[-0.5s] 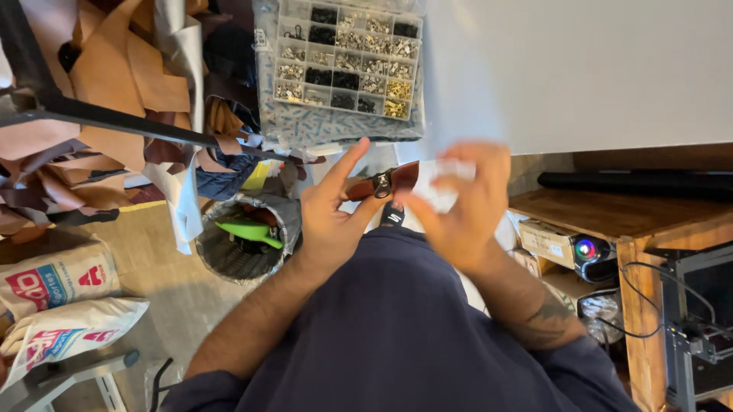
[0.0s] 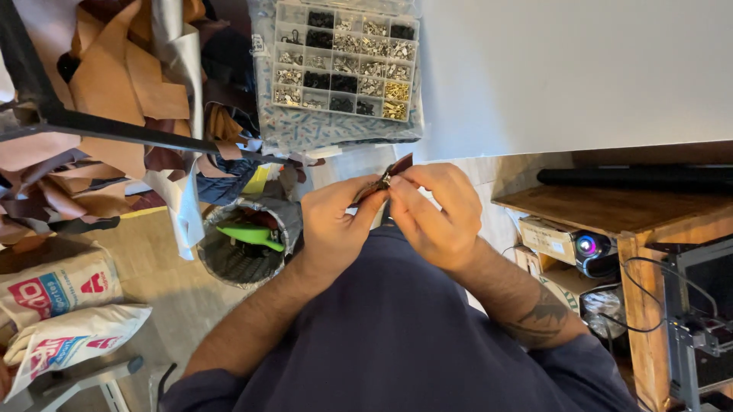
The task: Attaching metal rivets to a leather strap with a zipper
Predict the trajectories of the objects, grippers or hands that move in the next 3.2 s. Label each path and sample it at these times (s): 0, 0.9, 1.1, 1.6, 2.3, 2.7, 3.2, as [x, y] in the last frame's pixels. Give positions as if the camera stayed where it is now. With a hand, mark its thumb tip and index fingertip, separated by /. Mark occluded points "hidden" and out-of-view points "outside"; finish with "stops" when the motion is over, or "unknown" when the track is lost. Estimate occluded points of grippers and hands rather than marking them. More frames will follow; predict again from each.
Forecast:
brown leather strap with black zipper: [383, 180] [380, 188] [377, 193] [356, 183] [360, 147] [376, 113] [413, 159]
left hand: [385, 187]/[381, 172] [381, 189]/[384, 192] [387, 195]/[384, 191] [323, 158]/[336, 174] [354, 150]/[350, 156] [392, 152]/[390, 153] [422, 170]/[418, 164]
right hand: [397, 178]/[389, 179] [392, 188]/[385, 193] [392, 191]/[386, 196] [387, 216]/[383, 214] [417, 213]/[410, 215] [440, 224]/[431, 224] [451, 248]/[450, 231]

